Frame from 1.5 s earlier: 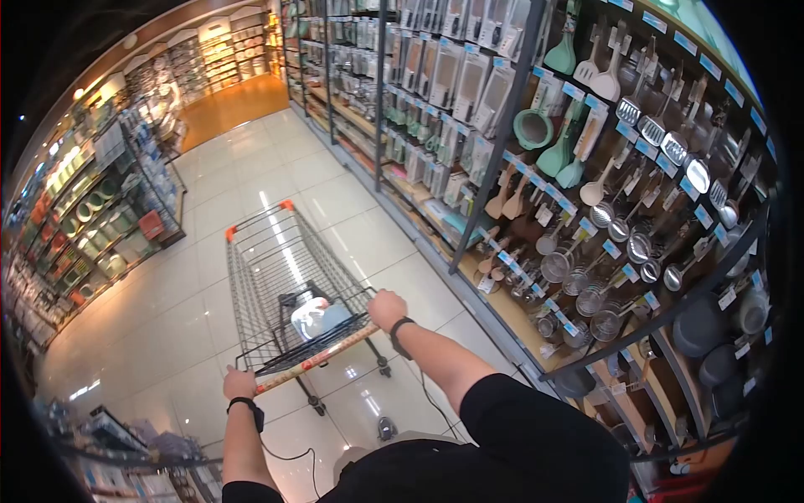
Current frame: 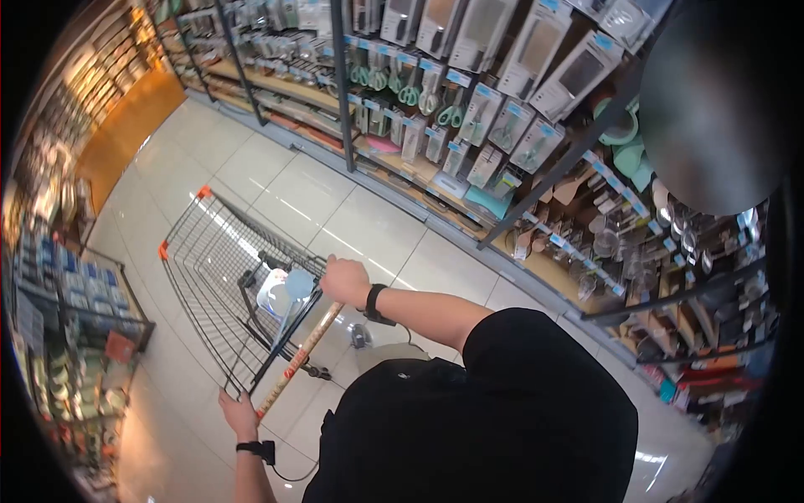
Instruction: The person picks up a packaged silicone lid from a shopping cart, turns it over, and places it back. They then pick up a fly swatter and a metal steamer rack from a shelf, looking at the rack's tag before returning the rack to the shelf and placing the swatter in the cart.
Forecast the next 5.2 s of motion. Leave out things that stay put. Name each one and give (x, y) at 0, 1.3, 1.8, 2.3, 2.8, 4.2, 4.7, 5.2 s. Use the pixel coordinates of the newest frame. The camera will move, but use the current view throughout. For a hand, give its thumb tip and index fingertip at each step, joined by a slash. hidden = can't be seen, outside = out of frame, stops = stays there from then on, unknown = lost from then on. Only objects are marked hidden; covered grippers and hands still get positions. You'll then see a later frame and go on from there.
wire shopping cart with orange corners: (249, 296) (227, 275) (221, 266) (235, 266) (241, 267) (266, 300) stops
silicone lid on holographic card: (276, 292) (276, 292) (276, 292) (276, 292) (276, 292) (282, 292) (288, 291) (295, 286)
left hand: (242, 393)/(219, 388) (71, 227)/(73, 193) (254, 265)/(249, 261) (282, 302)/(280, 303) (267, 261)/(266, 263) (284, 318)/(277, 312) (289, 311)/(282, 306) (293, 302)/(287, 303)
right hand: (328, 279)/(336, 267) (311, 288)/(327, 280) (319, 311)/(333, 305) (334, 325)/(344, 319) (329, 338)/(338, 332) (336, 349)/(344, 335) stops

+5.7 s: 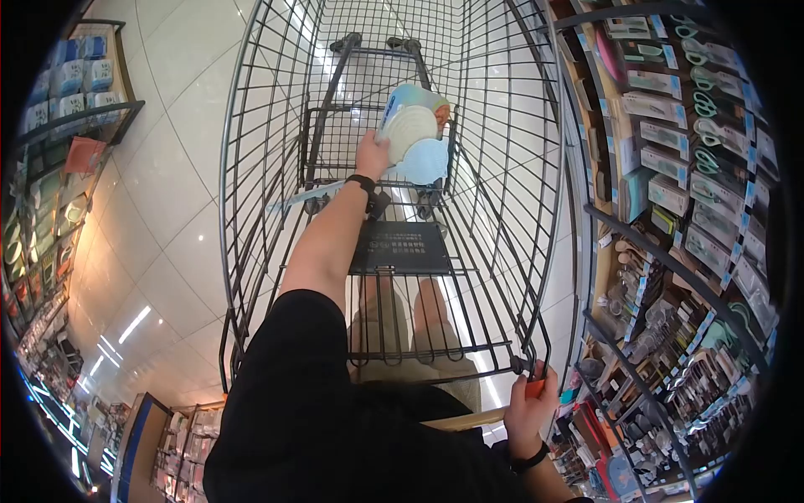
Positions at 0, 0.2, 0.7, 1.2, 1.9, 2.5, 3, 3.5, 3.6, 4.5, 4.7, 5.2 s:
wire shopping cart with orange corners: (392, 182) (393, 167) (386, 195) (402, 229) (398, 265) (434, 235) (427, 226) (425, 207) (415, 207) (424, 194) (423, 194) (409, 210)
silicone lid on holographic card: (411, 126) (393, 91) outside hidden hidden hidden hidden hidden hidden hidden hidden (134, 502)
left hand: (387, 144)/(375, 134) (370, 107)/(361, 101) (269, 31)/(269, 11) unknown
right hand: (526, 376)/(541, 361) (524, 373)/(539, 358) (525, 344)/(535, 335) (541, 310)/(550, 306) (544, 302)/(556, 289) (546, 309)/(557, 299) (546, 311)/(559, 294) (547, 310)/(558, 299) (548, 309)/(559, 297) (552, 306)/(563, 295) stops

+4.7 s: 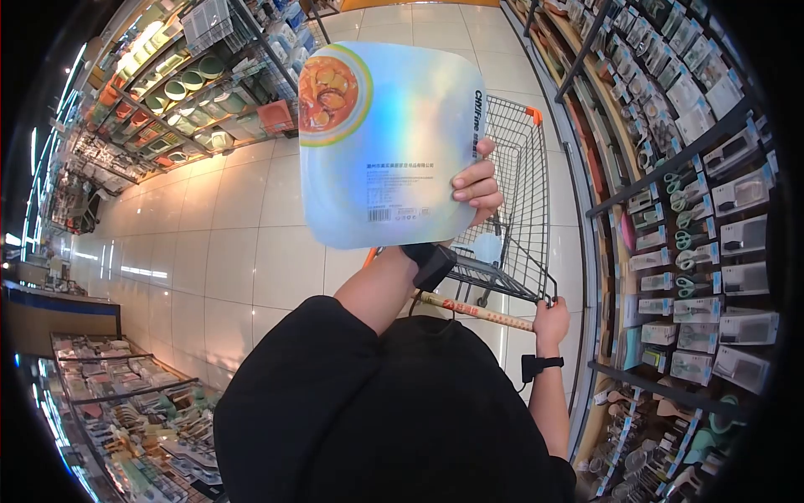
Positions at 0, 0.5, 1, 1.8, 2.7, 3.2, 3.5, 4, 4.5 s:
wire shopping cart with orange corners: (496, 216) (488, 222) (482, 204) (490, 206) (490, 202) (505, 206) (491, 217) (489, 200) (486, 176)
silicone lid on holographic card: (393, 146) (405, 141) (455, 217) (483, 185) (449, 227) stops
light blue fly swatter: (485, 249) (485, 249) (485, 249) (485, 249) (469, 255) (478, 191) (480, 126) (446, 97) (440, 224)
left hand: (450, 139)/(478, 152) (450, 143)/(481, 152) (457, 202)/(453, 203) (491, 206)/(481, 213) (433, 257)/(432, 255) (448, 219)/(444, 222) (476, 162)/(470, 176) (410, 163)/(400, 170) (397, 242)/(383, 244)
right hand: (545, 302)/(552, 303) (546, 303)/(553, 304) (544, 308)/(552, 309) (547, 323)/(553, 323) (532, 332)/(540, 331) (534, 314)/(540, 319) (535, 309)/(541, 314) (540, 288)/(546, 296) (538, 268)/(546, 274)

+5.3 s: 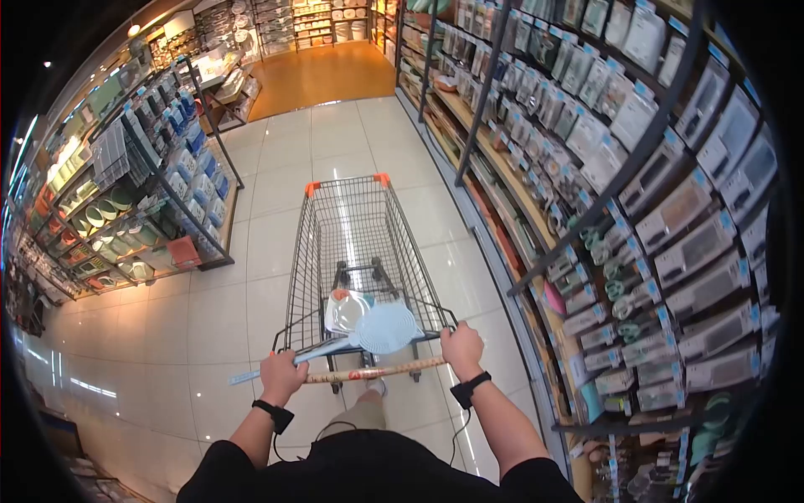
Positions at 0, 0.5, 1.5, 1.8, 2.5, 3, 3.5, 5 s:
wire shopping cart with orange corners: (358, 277) (345, 192) (322, 111) (314, 99) (303, 77) (295, 69) (286, 65) (291, 62)
light blue fly swatter: (345, 342) (342, 239) (321, 122) (314, 108) (297, 88) (287, 78) (279, 71) (292, 77)
left hand: (303, 363)/(293, 365) (311, 262)/(302, 267) (300, 144)/(294, 148) (291, 129)/(287, 133) (279, 103)/(275, 106) (272, 91)/(268, 93) (266, 83)/(263, 85) (267, 79)/(262, 84)
right hand: (447, 331)/(458, 334) (431, 234)/(440, 239) (379, 123)/(386, 126) (365, 110)/(371, 113) (338, 85)/(344, 90) (324, 75)/(328, 77) (314, 70)/(320, 72) (309, 66)/(313, 66)

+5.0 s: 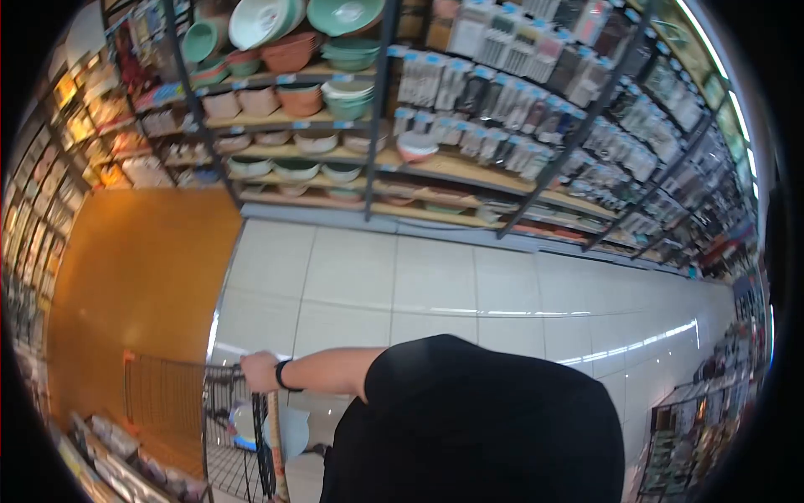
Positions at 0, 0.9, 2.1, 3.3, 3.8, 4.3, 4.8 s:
wire shopping cart with orange corners: (207, 421) (196, 480) outside hidden hidden hidden hidden
light blue fly swatter: (289, 434) (282, 483) outside outside hidden hidden hidden
left hand: (276, 496)/(278, 502) (285, 500)/outside outside outside unknown
right hand: (254, 379)/(250, 365) (203, 391)/(201, 379) (161, 490)/(158, 482) outside unknown

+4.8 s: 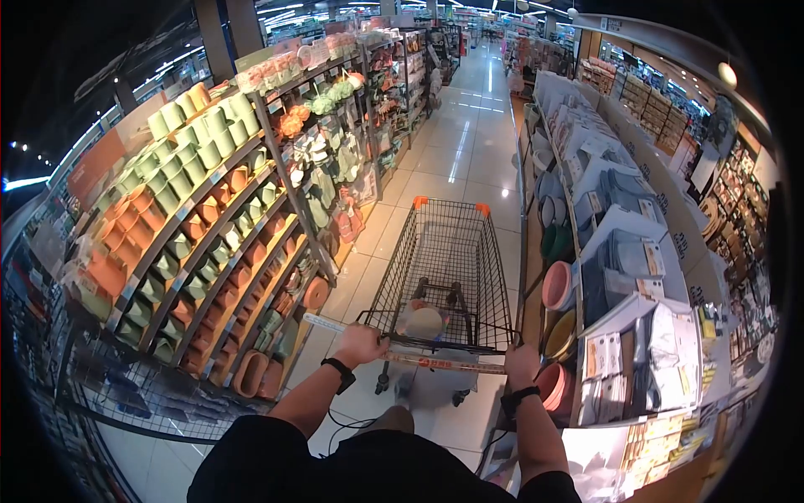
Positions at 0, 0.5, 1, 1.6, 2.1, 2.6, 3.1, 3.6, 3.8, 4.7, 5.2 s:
wire shopping cart with orange corners: (443, 279) (465, 215) (478, 177) (488, 139) (483, 121) (481, 109) (479, 100) (477, 89) (477, 86) (472, 72) (472, 71)
light blue fly swatter: (402, 358) (438, 275) (454, 218) (471, 168) (471, 137) (474, 127) (475, 114) (473, 100) (473, 94) (471, 74) (473, 80)
left hand: (387, 341)/(373, 344) (427, 263)/(409, 268) (447, 207)/(430, 212) (462, 160)/(448, 163) (464, 133)/(455, 130) (467, 125)/(457, 125) (474, 111)/(464, 114) (466, 97)/(459, 97) (465, 92)/(460, 90) (464, 73)/(461, 73) (463, 78)/(461, 77)
right hand: (513, 345)/(521, 351) (529, 279)/(537, 283) (530, 225)/(539, 228) (527, 174)/(533, 178) (523, 149)/(529, 152) (518, 133)/(523, 135) (512, 117)/(518, 120) (507, 103)/(511, 106) (506, 100)/(510, 103) (499, 87)/(502, 89) (498, 82)/(500, 84)

